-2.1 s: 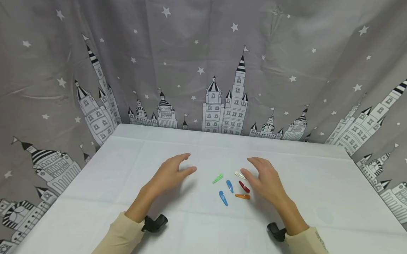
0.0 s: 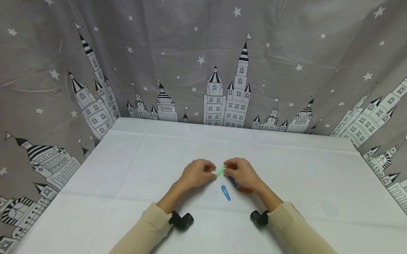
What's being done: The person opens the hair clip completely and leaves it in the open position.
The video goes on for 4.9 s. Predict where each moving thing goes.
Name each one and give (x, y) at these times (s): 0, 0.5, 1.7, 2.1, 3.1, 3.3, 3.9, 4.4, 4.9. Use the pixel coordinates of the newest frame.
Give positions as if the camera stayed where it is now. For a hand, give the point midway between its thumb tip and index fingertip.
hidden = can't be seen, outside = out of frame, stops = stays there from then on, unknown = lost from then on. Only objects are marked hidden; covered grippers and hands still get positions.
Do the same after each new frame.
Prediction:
right hand: (216, 167) (216, 168) (216, 173) (217, 173) (216, 173) (217, 172) (212, 168) (209, 172) (211, 176)

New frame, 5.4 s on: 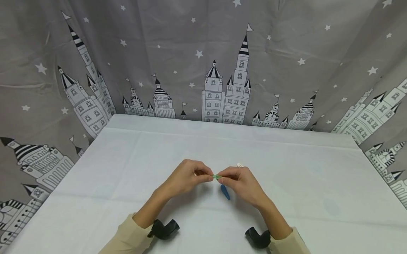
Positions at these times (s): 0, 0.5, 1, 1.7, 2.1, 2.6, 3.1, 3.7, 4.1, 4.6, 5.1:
green hair clip: (216, 176) (216, 180) (217, 183) (216, 183) (215, 178) (215, 178) (212, 173) (205, 170) stops
left hand: (206, 178) (206, 181) (207, 185) (207, 185) (207, 181) (206, 179) (201, 174) (195, 170) stops
right hand: (210, 178) (210, 181) (211, 184) (211, 184) (211, 180) (212, 179) (208, 176) (202, 171) stops

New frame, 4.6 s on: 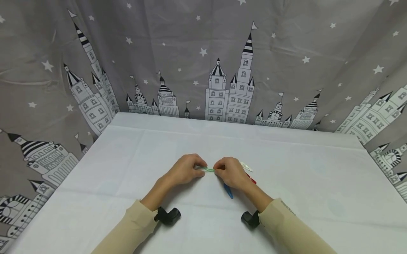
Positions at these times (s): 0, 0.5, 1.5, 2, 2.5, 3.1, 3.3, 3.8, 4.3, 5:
left hand: (198, 170) (198, 170) (198, 170) (199, 169) (203, 168) (216, 179) (219, 182) (221, 187) (220, 188) (220, 191)
right hand: (206, 170) (206, 170) (206, 170) (207, 169) (209, 171) (220, 178) (224, 179) (225, 188) (224, 194) (226, 194)

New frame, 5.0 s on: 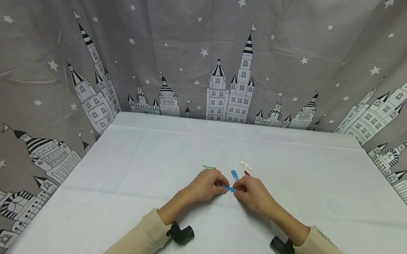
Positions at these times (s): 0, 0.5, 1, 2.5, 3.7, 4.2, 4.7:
blue hair clip: (230, 188) (230, 189) (231, 189) (224, 184) (223, 190) (222, 188) (221, 187)
left hand: (220, 189) (219, 189) (220, 190) (213, 186) (213, 191) (212, 188) (210, 188)
right hand: (226, 192) (227, 192) (226, 191) (218, 186) (217, 191) (215, 189) (215, 189)

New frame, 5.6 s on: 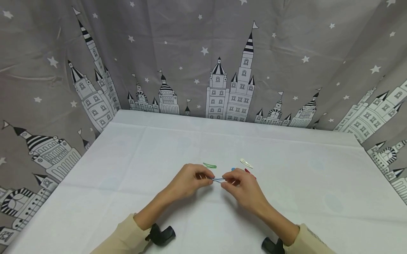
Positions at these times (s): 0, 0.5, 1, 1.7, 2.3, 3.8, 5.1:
blue hair clip: (217, 180) (212, 173) (210, 173) (210, 175) (210, 175) (213, 177) hidden
left hand: (206, 181) (199, 174) (198, 174) (198, 175) (197, 175) (215, 169) (224, 166)
right hand: (214, 182) (208, 176) (207, 175) (207, 176) (207, 177) (222, 174) (230, 176)

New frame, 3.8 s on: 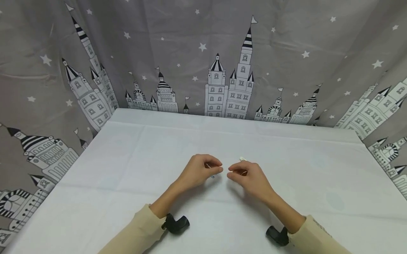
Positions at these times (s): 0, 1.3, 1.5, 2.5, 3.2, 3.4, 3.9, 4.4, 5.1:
left hand: (214, 167) (223, 164) (223, 164) (223, 171) (224, 173) (224, 173) (224, 173) (220, 171) (217, 173)
right hand: (221, 173) (229, 174) (229, 175) (230, 175) (231, 177) (231, 177) (231, 175) (227, 171) (222, 175)

